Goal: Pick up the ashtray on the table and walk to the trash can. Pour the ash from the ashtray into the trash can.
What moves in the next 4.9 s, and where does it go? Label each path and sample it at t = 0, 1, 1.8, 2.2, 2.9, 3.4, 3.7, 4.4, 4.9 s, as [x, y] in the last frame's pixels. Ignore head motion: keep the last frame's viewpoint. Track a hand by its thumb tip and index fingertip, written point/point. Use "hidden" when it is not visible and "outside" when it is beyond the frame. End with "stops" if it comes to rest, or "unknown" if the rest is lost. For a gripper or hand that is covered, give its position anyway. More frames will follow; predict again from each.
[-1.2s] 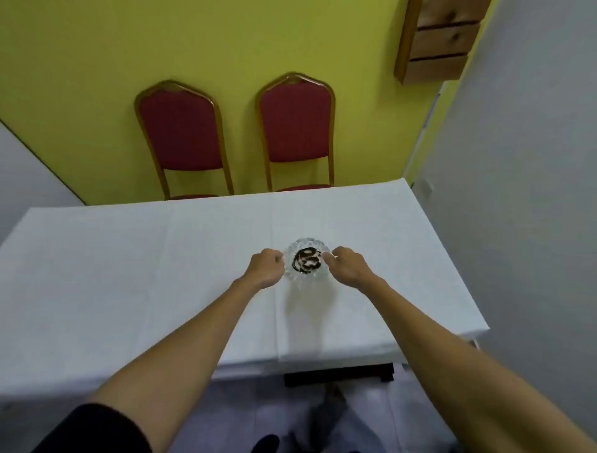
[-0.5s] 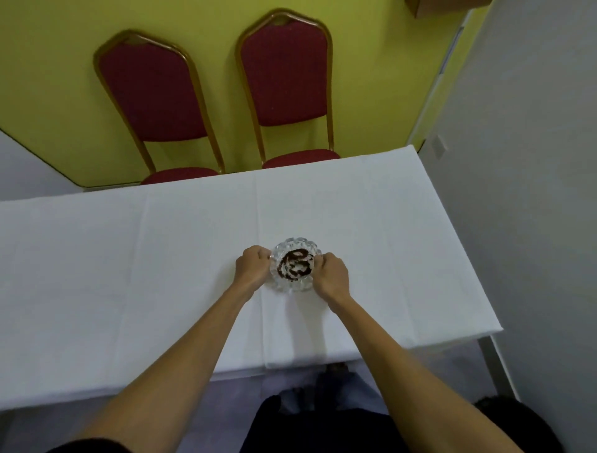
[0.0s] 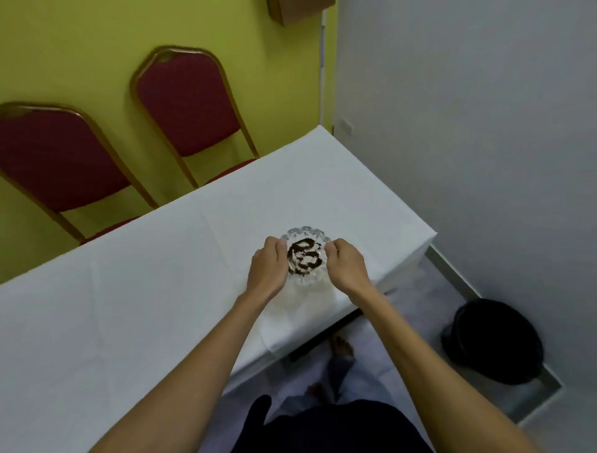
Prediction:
clear glass ashtray: [305, 255] [559, 338] [527, 346] [493, 337] [488, 334] [472, 333] [474, 333] [475, 334] [485, 334]
left hand: [281, 238]/[283, 252] [556, 299]/[553, 305] [526, 322]/[532, 321] [487, 318]/[493, 319] [478, 313]/[478, 318] [469, 316]/[470, 304] [469, 317]/[471, 307] [469, 320]/[473, 308] [483, 319]/[484, 311]
right hand: [331, 242]/[329, 259] outside/[585, 358] [558, 354]/[550, 346] [514, 348]/[518, 341] [492, 344]/[495, 342] [482, 334]/[474, 336] [487, 336]/[477, 337] [487, 335]/[479, 339] [483, 335]/[486, 337]

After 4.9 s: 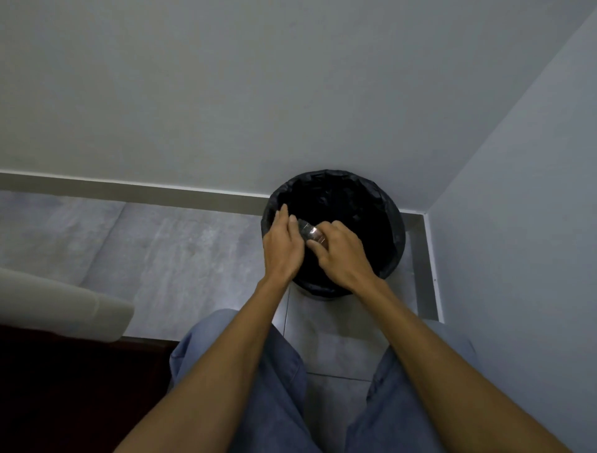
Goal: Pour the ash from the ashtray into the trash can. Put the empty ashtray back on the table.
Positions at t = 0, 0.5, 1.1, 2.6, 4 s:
clear glass ashtray: [312, 234] [318, 231] [320, 124] hidden hidden
left hand: [290, 216]/[284, 205] [299, 230]/[306, 225] [263, 108]/[262, 108] unknown
right hand: [310, 239]/[317, 238] [334, 255]/[320, 240] [391, 83]/[363, 106] unknown

